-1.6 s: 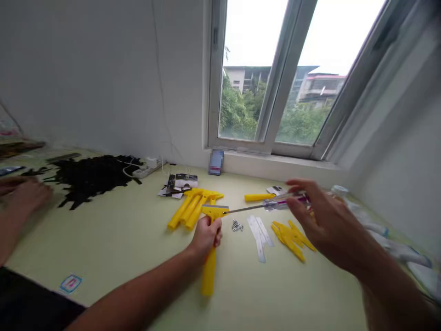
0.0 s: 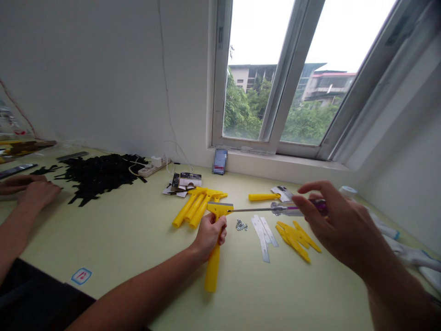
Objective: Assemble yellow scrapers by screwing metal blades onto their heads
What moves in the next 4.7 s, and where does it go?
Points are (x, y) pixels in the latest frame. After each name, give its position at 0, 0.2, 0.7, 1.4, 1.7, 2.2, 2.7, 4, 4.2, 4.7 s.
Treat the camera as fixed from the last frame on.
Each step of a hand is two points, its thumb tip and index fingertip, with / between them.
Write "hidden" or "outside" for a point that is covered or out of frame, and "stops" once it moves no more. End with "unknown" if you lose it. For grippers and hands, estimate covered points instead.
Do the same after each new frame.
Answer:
yellow scraper with blade: (215, 246) (213, 244) (215, 245) (214, 247) (215, 248) (214, 240) (214, 232) (216, 242) (217, 242) (220, 245)
purple-handled screwdriver: (281, 209) (282, 207) (294, 213) (272, 206) (277, 208) (291, 192) (243, 225) (234, 236) stops
left hand: (229, 216)/(222, 223) (229, 216)/(222, 222) (229, 216)/(222, 223) (227, 215)/(221, 222) (228, 216)/(221, 223) (224, 211)/(219, 218) (223, 207)/(221, 211) (230, 213)/(217, 216) (230, 214)/(218, 216) (234, 221)/(223, 221)
right hand: (295, 202)/(297, 190) (292, 206)/(289, 187) (291, 213)/(284, 192) (288, 203)/(286, 194) (289, 200)/(290, 199) (298, 193)/(298, 184) (224, 247)/(222, 239) (242, 229)/(239, 232) (244, 221)/(243, 223) (239, 217)/(234, 211)

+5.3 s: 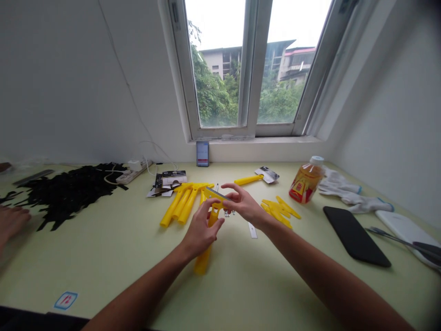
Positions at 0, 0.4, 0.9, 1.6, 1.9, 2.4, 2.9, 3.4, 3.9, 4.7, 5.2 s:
yellow scraper with blade: (209, 230) (209, 229) (207, 229) (205, 233) (205, 232) (205, 234) (210, 234) (212, 235) (188, 216) (193, 222) (194, 225)
purple-handled screwdriver: (212, 222) (212, 222) (212, 222) (212, 222) (212, 222) (212, 222) (212, 222) (212, 222) (212, 222) (248, 172) (244, 175)
small screw: hidden hidden hidden (221, 200) (221, 199) hidden hidden hidden hidden hidden (201, 192)
left hand: (226, 219)/(221, 204) (222, 214)/(224, 204) (218, 207)/(216, 198) (215, 210)/(216, 200) (215, 211)/(216, 201) (216, 213)/(216, 203) (223, 214)/(222, 209) (227, 214)/(221, 208) (196, 195)/(189, 190) (202, 201)/(197, 196) (204, 201)/(199, 196)
right hand: (221, 202)/(221, 189) (235, 197)/(229, 196) (234, 209)/(230, 211) (222, 202)/(222, 199) (222, 202)/(223, 199) (222, 203)/(223, 193) (225, 205)/(222, 193) (227, 204)/(222, 195) (226, 231)/(210, 227) (267, 169)/(271, 160) (262, 174)/(265, 163)

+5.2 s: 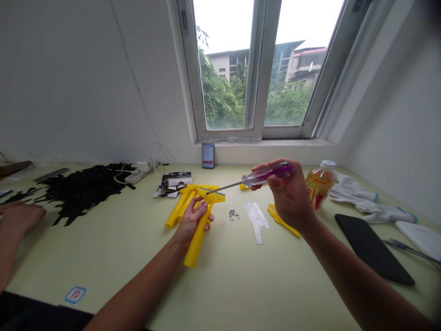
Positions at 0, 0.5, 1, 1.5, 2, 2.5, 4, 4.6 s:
left hand: (209, 203)/(205, 199) (209, 204)/(205, 199) (208, 204)/(204, 199) (209, 204)/(204, 199) (208, 202)/(203, 200) (202, 199)/(198, 197) stops
right hand: (269, 178)/(272, 167) (271, 177)/(276, 167) (268, 182)/(271, 169) (263, 174)/(275, 164) (272, 182)/(267, 168) (266, 184)/(263, 167) (266, 185)/(265, 170) (266, 188)/(262, 171)

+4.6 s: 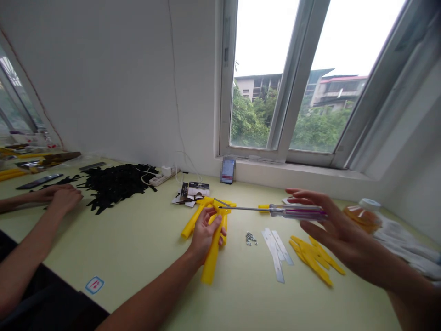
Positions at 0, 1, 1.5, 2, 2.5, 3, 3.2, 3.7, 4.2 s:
yellow scraper with blade: (214, 244) (215, 241) (214, 240) (206, 229) (217, 241) (248, 227) (249, 214) (270, 190) (306, 176)
purple-handled screwdriver: (276, 210) (277, 212) (275, 213) (291, 223) (244, 273) (239, 268) stops
black and white packaging card: hidden hidden hidden hidden hidden hidden hidden (198, 185) (231, 180)
left hand: (223, 215)/(218, 212) (222, 213)/(217, 211) (222, 214)/(218, 211) (211, 205)/(205, 200) (223, 216)/(220, 210) (249, 239)/(251, 242) (249, 224)/(250, 222) (209, 192)/(205, 177) (232, 190)/(236, 169)
right hand: (300, 218)/(293, 198) (300, 212)/(298, 202) (292, 220)/(293, 206) (306, 255)/(300, 233) (240, 319)/(241, 284) (267, 224)/(257, 216) (257, 211)/(254, 210) (282, 192)/(286, 194) (325, 180)/(323, 176)

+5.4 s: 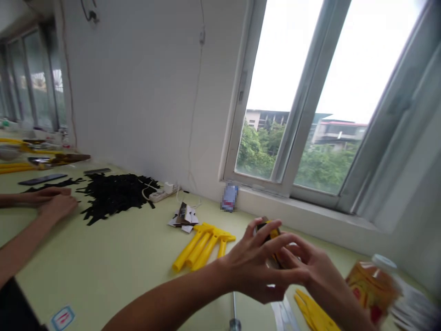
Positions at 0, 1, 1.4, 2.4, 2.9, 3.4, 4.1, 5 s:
yellow scraper with blade: (270, 245) (269, 270) (283, 234) (278, 247) (294, 249) stops
black and white packaging card: (264, 232) (271, 231) (303, 225) (297, 243) (310, 244) stops
yellow T-shaped scraper handle: (223, 246) (223, 246) (223, 246) (223, 246) (225, 262) (232, 235) (245, 243) (258, 265)
metal blade: outside outside outside outside outside outside outside (311, 272)
left hand: (280, 282)/(307, 275) (265, 231)/(260, 205) (228, 197)/(230, 192) (214, 219)/(212, 212) (231, 260)/(232, 245) (235, 231)/(234, 224) (256, 234)/(255, 225) (267, 263)/(271, 253)
right hand: (280, 248)/(275, 237) (284, 233)/(287, 219) (309, 219)/(310, 220) (299, 232)/(298, 230) (284, 283)/(277, 280) outside/(303, 290) outside/(270, 294) (307, 274)/(303, 240)

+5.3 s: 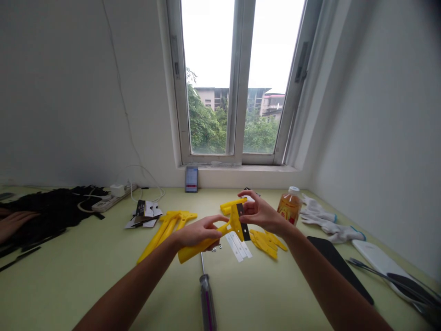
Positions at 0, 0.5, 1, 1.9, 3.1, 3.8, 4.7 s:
yellow T-shaped scraper handle: (209, 239) (211, 244) (204, 255) (196, 245) (199, 251) stops
metal blade: (243, 222) (241, 221) (236, 227) (217, 215) (218, 220) stops
yellow plastic clamp plate: hidden hidden hidden (261, 242) (254, 215) (241, 211) (238, 216)
left hand: (224, 237)/(230, 224) (224, 242)/(232, 233) (236, 233)/(236, 228) (221, 217)/(216, 221) (221, 220)/(217, 227) (221, 222)/(220, 230) (224, 231)/(220, 229)
right hand: (240, 220)/(238, 199) (235, 218)/(236, 196) (231, 224)/(229, 204) (260, 246)/(255, 231) (248, 210)/(248, 211) (243, 212)/(240, 211) (242, 213)/(239, 215)

